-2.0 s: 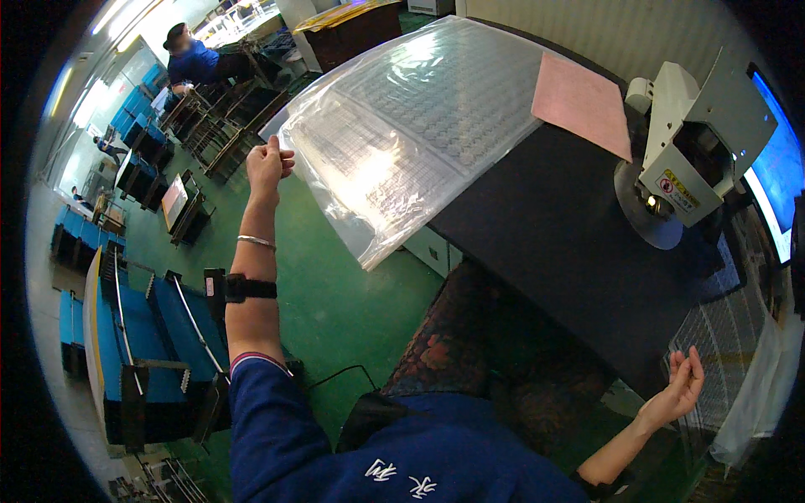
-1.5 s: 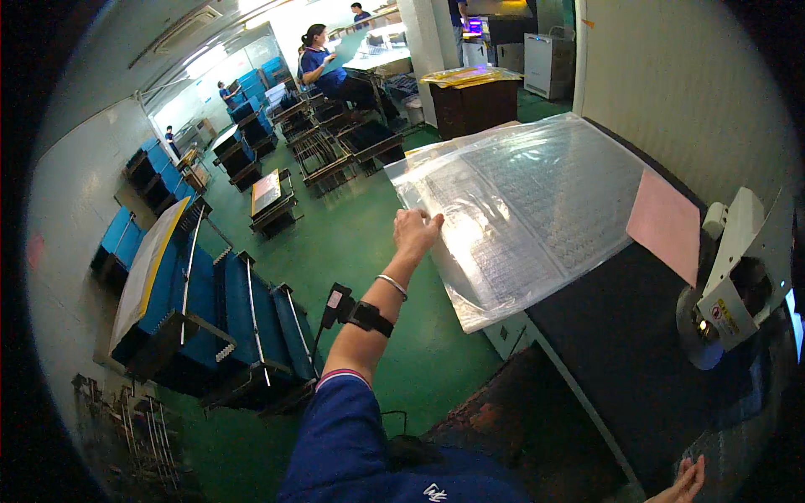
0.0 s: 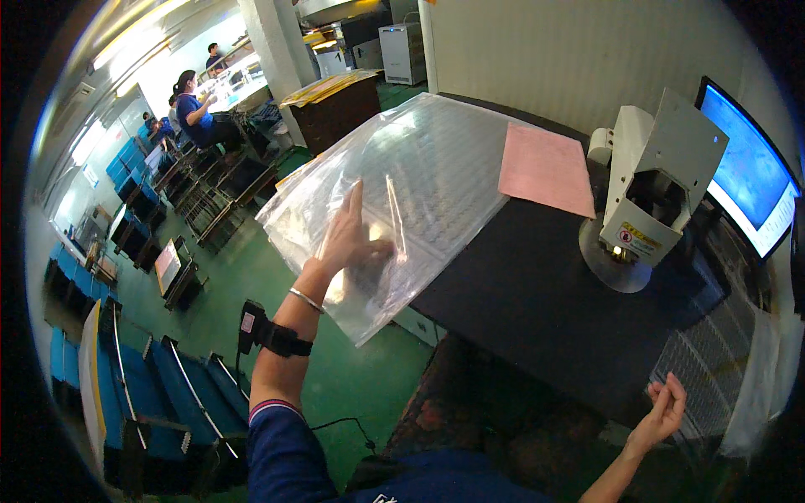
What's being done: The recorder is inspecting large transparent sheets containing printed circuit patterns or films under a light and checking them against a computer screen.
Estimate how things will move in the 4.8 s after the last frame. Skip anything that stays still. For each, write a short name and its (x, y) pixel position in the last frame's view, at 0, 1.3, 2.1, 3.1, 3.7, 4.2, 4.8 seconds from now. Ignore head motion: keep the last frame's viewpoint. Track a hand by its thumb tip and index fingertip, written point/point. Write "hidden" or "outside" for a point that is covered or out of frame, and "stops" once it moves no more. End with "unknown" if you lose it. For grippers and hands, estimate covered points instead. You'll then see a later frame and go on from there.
left hand: (392, 238)/(368, 183) (417, 242)/(435, 229) (386, 236)/(394, 234) (396, 249)/(410, 240) (399, 248)/(426, 233) (410, 250)/(440, 237) (415, 255)/(417, 251)

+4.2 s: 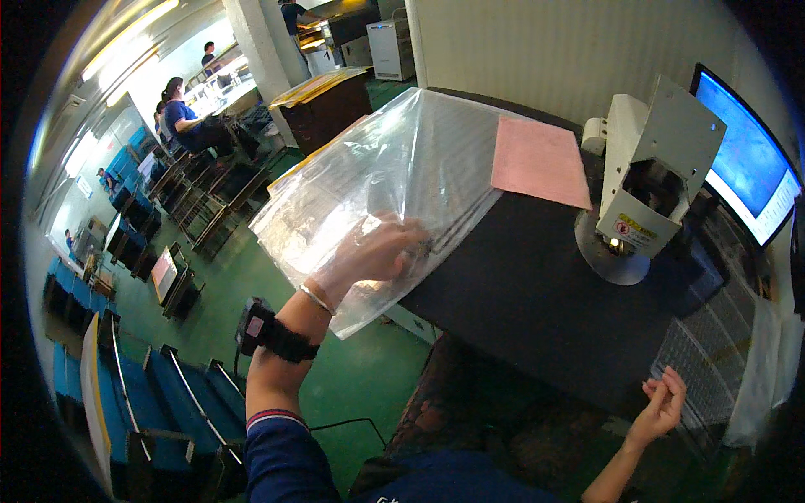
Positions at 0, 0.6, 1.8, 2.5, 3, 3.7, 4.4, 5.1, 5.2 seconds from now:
large clear plastic bag: (387, 191) (382, 195) (389, 190) (392, 188) (391, 187) (391, 192) (360, 215) stops
stack of black-bordered circuit films: (400, 184) (393, 189) (398, 182) (402, 179) (399, 179) (386, 184) (312, 267) (328, 284) (306, 304)
left hand: (400, 251)/(431, 235) (407, 255)/(408, 251) (415, 243)/(439, 234) (408, 223)/(408, 221) (412, 232)/(411, 212) (367, 239)/(379, 230) (344, 392)/(348, 377) (256, 347)/(252, 322) (229, 367)/(216, 334)
right hand: (665, 382)/(664, 376) (666, 384)/(667, 375) (665, 386)/(664, 379) (665, 387)/(664, 379) (665, 387)/(663, 380) (665, 386)/(664, 380) (383, 365)/(360, 381) (332, 381)/(323, 385) (348, 360)/(337, 365)

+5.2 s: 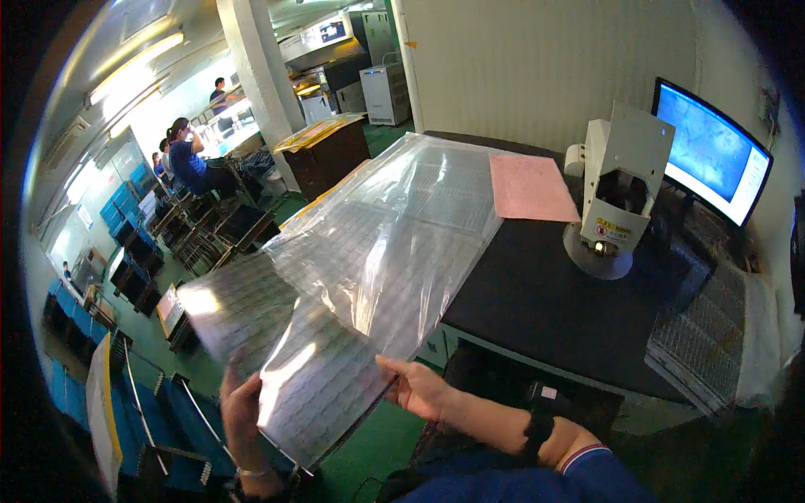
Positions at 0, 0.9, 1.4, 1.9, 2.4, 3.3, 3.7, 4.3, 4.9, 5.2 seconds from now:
stack of black-bordered circuit films: (333, 321) (329, 204) (414, 237) (403, 253) (405, 260) (403, 252) (402, 242) stops
transparent dot-patterned film: hidden hidden hidden hidden (405, 265) (394, 258) (391, 286) (482, 116) (619, 143) (631, 169)
left hand: (259, 380)/(244, 350) (253, 321)/(240, 306) (358, 288)/(358, 296) (358, 306)/(370, 317) (358, 317)/(362, 332) (403, 324)/(403, 319) (449, 394)/(442, 387) (440, 341)/(441, 315) (407, 252)/(409, 242) (371, 213)/(378, 233)
right hand: (379, 364)/(367, 371) (469, 308)/(486, 265) (504, 345)/(501, 323) (473, 344)/(472, 325) (475, 350)/(476, 339) (443, 358)/(452, 332) (466, 334)/(455, 321) (627, 256)/(621, 238) (780, 274)/(777, 250) (777, 270)/(773, 242)

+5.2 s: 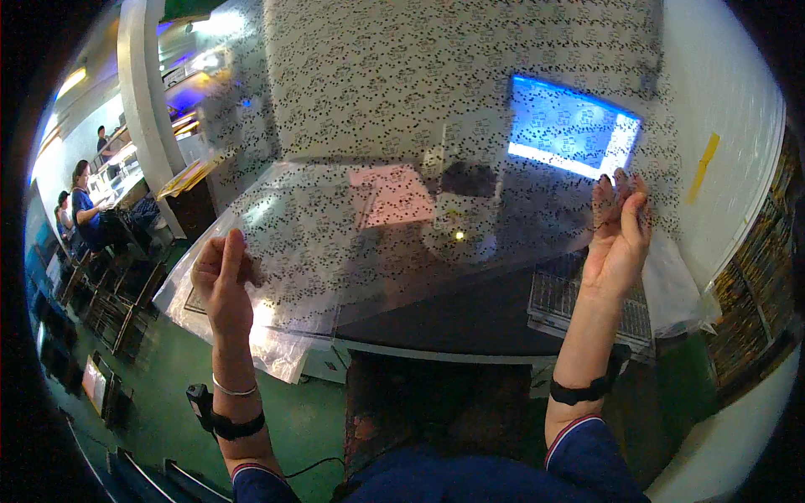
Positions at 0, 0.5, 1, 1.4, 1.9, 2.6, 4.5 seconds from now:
transparent dot-patterned film: (434, 145) (440, 147) (442, 146) (437, 148) (404, 168) (334, 155) (385, 287)
left hand: (231, 233)/(240, 251) (222, 226)/(232, 247) (213, 228)/(222, 255) (207, 232)/(215, 258) (231, 234)/(233, 235) (227, 293)/(229, 284) (199, 341)/(211, 335)
right hand: (644, 196)/(634, 175) (644, 193)/(634, 172) (648, 194)/(637, 175) (645, 194)/(635, 175) (641, 196)/(634, 176) (645, 273)/(631, 228) unknown

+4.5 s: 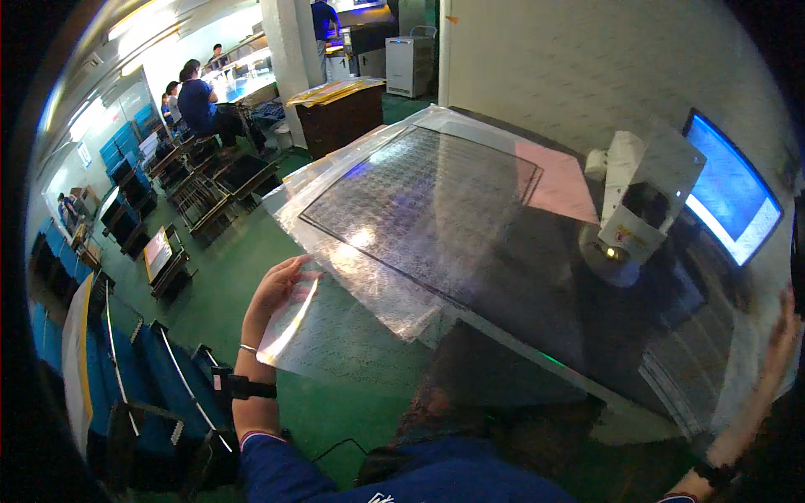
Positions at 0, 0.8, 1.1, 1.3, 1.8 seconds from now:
transparent dot-patterned film: (516, 277) (441, 310) (450, 306) (451, 305) (481, 317)
left hand: (297, 263)/(311, 260) (283, 370)/(317, 348) (335, 359)/(321, 341) (327, 345)/(312, 324) (344, 358)/(339, 348)

